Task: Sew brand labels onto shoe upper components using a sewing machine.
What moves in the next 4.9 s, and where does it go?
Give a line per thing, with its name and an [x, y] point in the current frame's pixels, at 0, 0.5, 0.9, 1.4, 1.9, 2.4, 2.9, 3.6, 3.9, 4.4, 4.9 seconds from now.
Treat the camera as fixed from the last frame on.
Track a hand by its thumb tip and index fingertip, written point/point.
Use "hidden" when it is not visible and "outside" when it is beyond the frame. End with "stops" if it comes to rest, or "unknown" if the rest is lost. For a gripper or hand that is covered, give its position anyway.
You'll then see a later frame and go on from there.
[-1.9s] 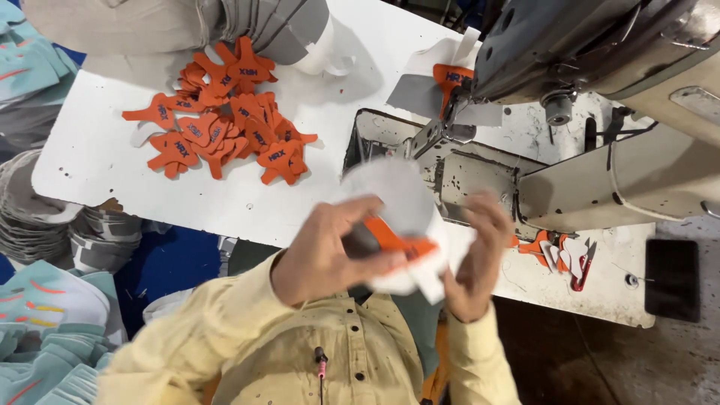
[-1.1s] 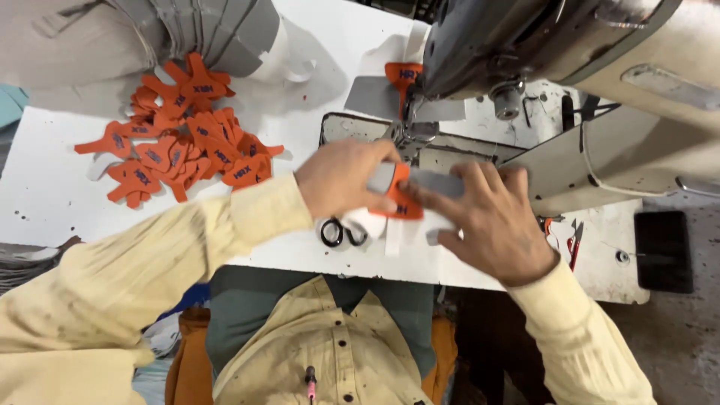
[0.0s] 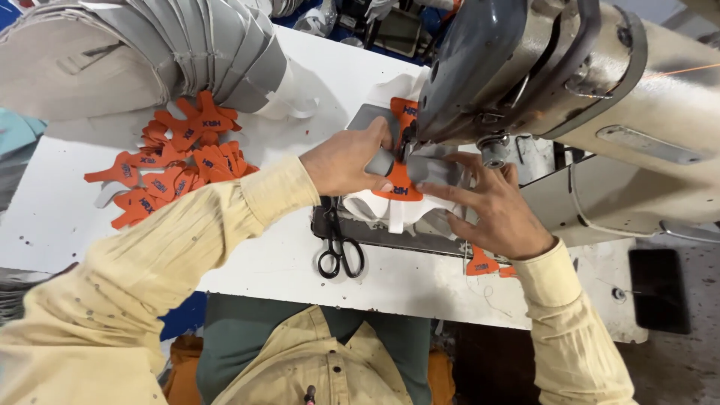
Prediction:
grey and white shoe upper with orange label: [394, 113] [394, 113] [394, 113] [394, 113] [394, 113] [394, 113] [394, 113] [394, 113] [394, 113] [351, 149] [321, 142]
grey and white shoe upper with orange label: [403, 183] [405, 180] [405, 169] [403, 166] [388, 160] [379, 161] [384, 175] [398, 174] [396, 175] [387, 189] [387, 189]
black scissors: [336, 241] [336, 241] [336, 241] [336, 241] [336, 241] [336, 241] [336, 241] [336, 241] [336, 241] [335, 245] [352, 231]
left hand: [389, 189]/[385, 142] [390, 168]/[395, 118] [391, 151]/[429, 115] [395, 143]/[441, 123] [380, 153]/[385, 118] [377, 149]/[384, 110] [375, 170]/[366, 141] [399, 167]/[376, 155] [394, 170]/[367, 155] [400, 103]/[390, 84] [307, 163]/[295, 172]
right hand: [451, 221]/[423, 189] [447, 214]/[423, 182] [423, 219]/[414, 174] [407, 215]/[407, 173] [443, 196]/[419, 165] [443, 200]/[416, 163] [450, 170]/[437, 148] [421, 128]/[413, 120] [467, 209]/[466, 204] [341, 267]/[346, 234] [338, 254]/[355, 237]

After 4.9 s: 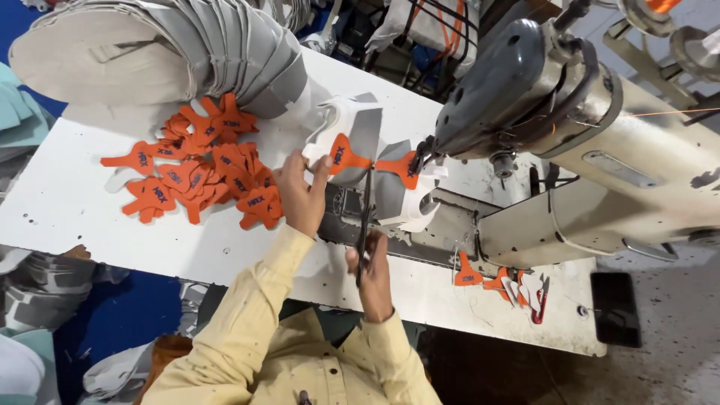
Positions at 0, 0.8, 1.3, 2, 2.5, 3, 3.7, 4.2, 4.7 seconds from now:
grey and white shoe upper with orange label: [403, 183] [404, 184] [415, 171] [411, 169] [412, 175] [411, 177] [408, 180] [411, 179] [415, 175]
black scissors: [364, 225] [338, 254] stops
left hand: [331, 160]/[316, 167] [393, 163]/[389, 167] [414, 166]/[404, 151] [412, 158]/[389, 154] [374, 160]/[377, 132] [384, 200]/[398, 171] [376, 211]/[392, 180] [391, 214]/[402, 181] [406, 211]/[414, 181]
right hand: [349, 246]/[363, 233] [419, 225]/[439, 202] [418, 219]/[423, 198] [439, 209]/[434, 180] [443, 209]/[438, 179] [436, 200]/[428, 181] [435, 193]/[426, 177] [443, 184]/[432, 172] [450, 174]/[436, 163]

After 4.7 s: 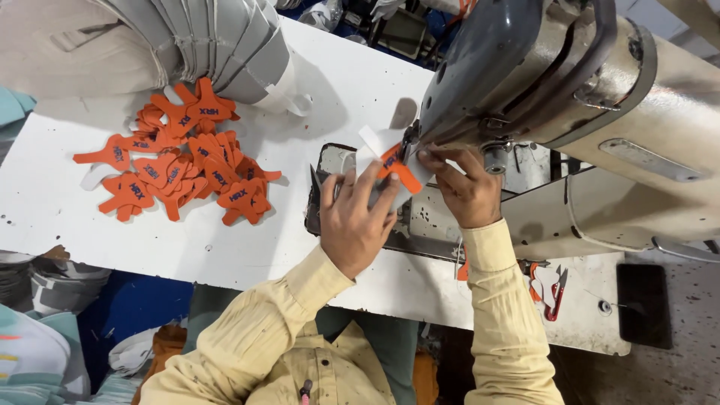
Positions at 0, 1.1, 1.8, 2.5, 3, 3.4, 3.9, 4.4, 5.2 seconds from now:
grey and white shoe upper with orange label: [396, 171] [392, 145] [402, 142] stops
black scissors: [317, 186] [317, 186] [317, 186] [317, 186] [317, 186] [317, 186] [317, 186] [317, 186] [338, 240]
stack of grey shoe uppers: [141, 47] [141, 47] [141, 47] [141, 47] [131, 56] [143, 47] [76, 155] [81, 121] [48, 147]
pile of orange HRX labels: [182, 155] [182, 155] [206, 171] [229, 189] [229, 189] [229, 189] [229, 189] [232, 179] [212, 158]
left hand: [388, 210]/[394, 178] [364, 167]/[377, 152] [213, 170]/[169, 145] [202, 136]/[188, 115] [225, 74]/[201, 52] [232, 73]/[204, 48] [172, 159]/[142, 139] [171, 117]/[122, 97] outside
right hand: [440, 167]/[422, 155] [570, 250]/[624, 251] [374, 282]/[365, 270] [385, 288]/[372, 277] [362, 278]/[347, 273] [249, 83]/[270, 58] [164, 97]/[150, 67] [239, 231]/[253, 192] [347, 259]/[352, 236]

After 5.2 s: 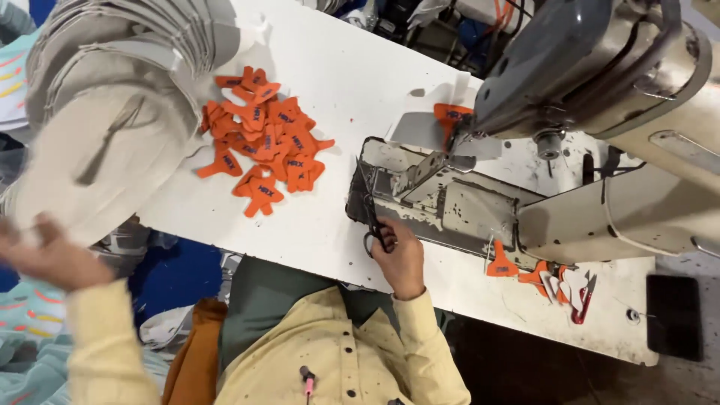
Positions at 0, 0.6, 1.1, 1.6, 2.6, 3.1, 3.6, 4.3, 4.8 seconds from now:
grey and white shoe upper: hidden [392, 202] [409, 201] [411, 193] [403, 197] [405, 193] [400, 198] [405, 191] [406, 192]
orange HRX label: [260, 195] [260, 195] [260, 195] [260, 195] [260, 195] [260, 195] [252, 181] [401, 224] [418, 213]
stack of grey shoe uppers: [112, 118] [143, 99] stops
left hand: [47, 219]/[17, 220] [331, 162]/[317, 140] [426, 227]/[414, 208] [415, 246]/[404, 221] [412, 227]/[391, 225] [415, 223]/[388, 224] [260, 191]/[253, 170] [392, 225]/[396, 209] [411, 216]/[409, 205]
right hand: [377, 242]/[383, 219] [439, 254]/[434, 245] [462, 254]/[448, 229] [451, 235]/[442, 219] [440, 241]/[436, 225] [436, 237]/[436, 224] [433, 232]/[438, 222] [436, 225]/[438, 215] [434, 226]/[436, 215]

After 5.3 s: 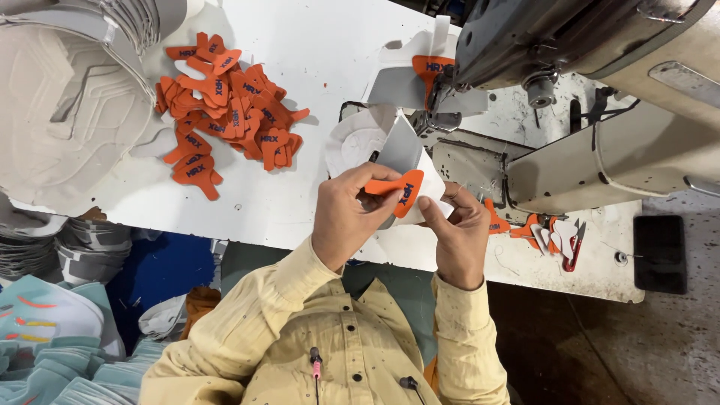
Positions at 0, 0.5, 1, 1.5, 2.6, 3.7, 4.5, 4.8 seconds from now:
grey and white shoe upper: [385, 163] [382, 169] [390, 225] [422, 235] [423, 145] [427, 140] [427, 119] [416, 118]
orange HRX label: [402, 189] [396, 201] [396, 245] [418, 247] [429, 133] [425, 126] [425, 98] [419, 96]
left hand: [400, 192]/[394, 178] [392, 210]/[375, 184] [394, 262]/[395, 225] [410, 263]/[410, 211] [416, 148]/[408, 103] [410, 125]/[415, 84] [414, 105]/[452, 70] [407, 103]/[438, 74]
right hand: [424, 200]/[425, 188] [409, 208]/[419, 188] [445, 248]/[448, 219] [465, 277]/[420, 233] [466, 168]/[434, 120] [461, 178]/[447, 140] [428, 164]/[438, 121] [441, 161]/[439, 120]

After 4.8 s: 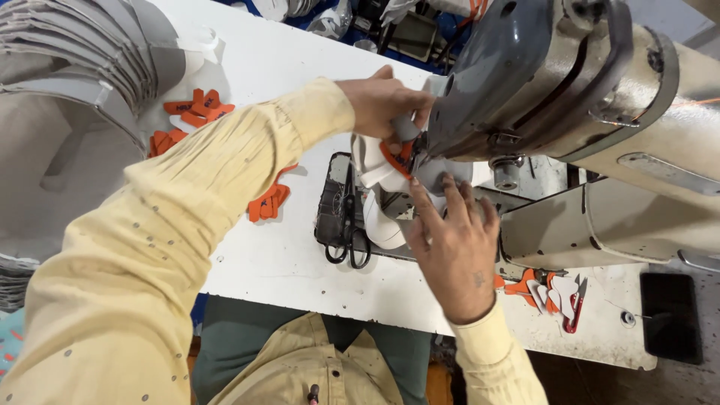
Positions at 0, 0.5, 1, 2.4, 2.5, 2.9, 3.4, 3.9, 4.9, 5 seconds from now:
grey and white shoe upper with orange label: [399, 138] [399, 138] [399, 138] [399, 138] [399, 138] [319, 159] [304, 159] [309, 121] hidden hidden
grey and white shoe upper: [399, 171] [381, 174] [382, 170] [399, 178] [396, 178] [396, 183] [396, 183] [396, 183] [399, 173] [395, 167]
orange HRX label: [397, 155] [389, 156] [390, 151] [392, 160] [390, 162] [389, 170] [389, 170] [389, 170] [399, 152] [398, 143]
black scissors: [348, 230] [348, 230] [348, 230] hidden hidden [358, 245] [346, 219] [341, 237] [341, 259] [341, 259]
left hand: [392, 154]/[422, 127] [384, 163]/[389, 125] [383, 157]/[387, 118] [394, 176]/[378, 161] [391, 177]/[372, 168] [325, 184]/[308, 166] [313, 179]/[300, 172] [293, 153]/[278, 140] [407, 165]/[402, 144] [406, 157]/[406, 137]
right hand: [422, 219]/[418, 179] [448, 205]/[426, 174] [451, 206]/[424, 172] [344, 267]/[347, 243] [322, 257]/[328, 240] [360, 267]/[371, 249] [333, 232]/[346, 223] [333, 250]/[340, 246] [411, 227]/[413, 201] [417, 222]/[416, 191]

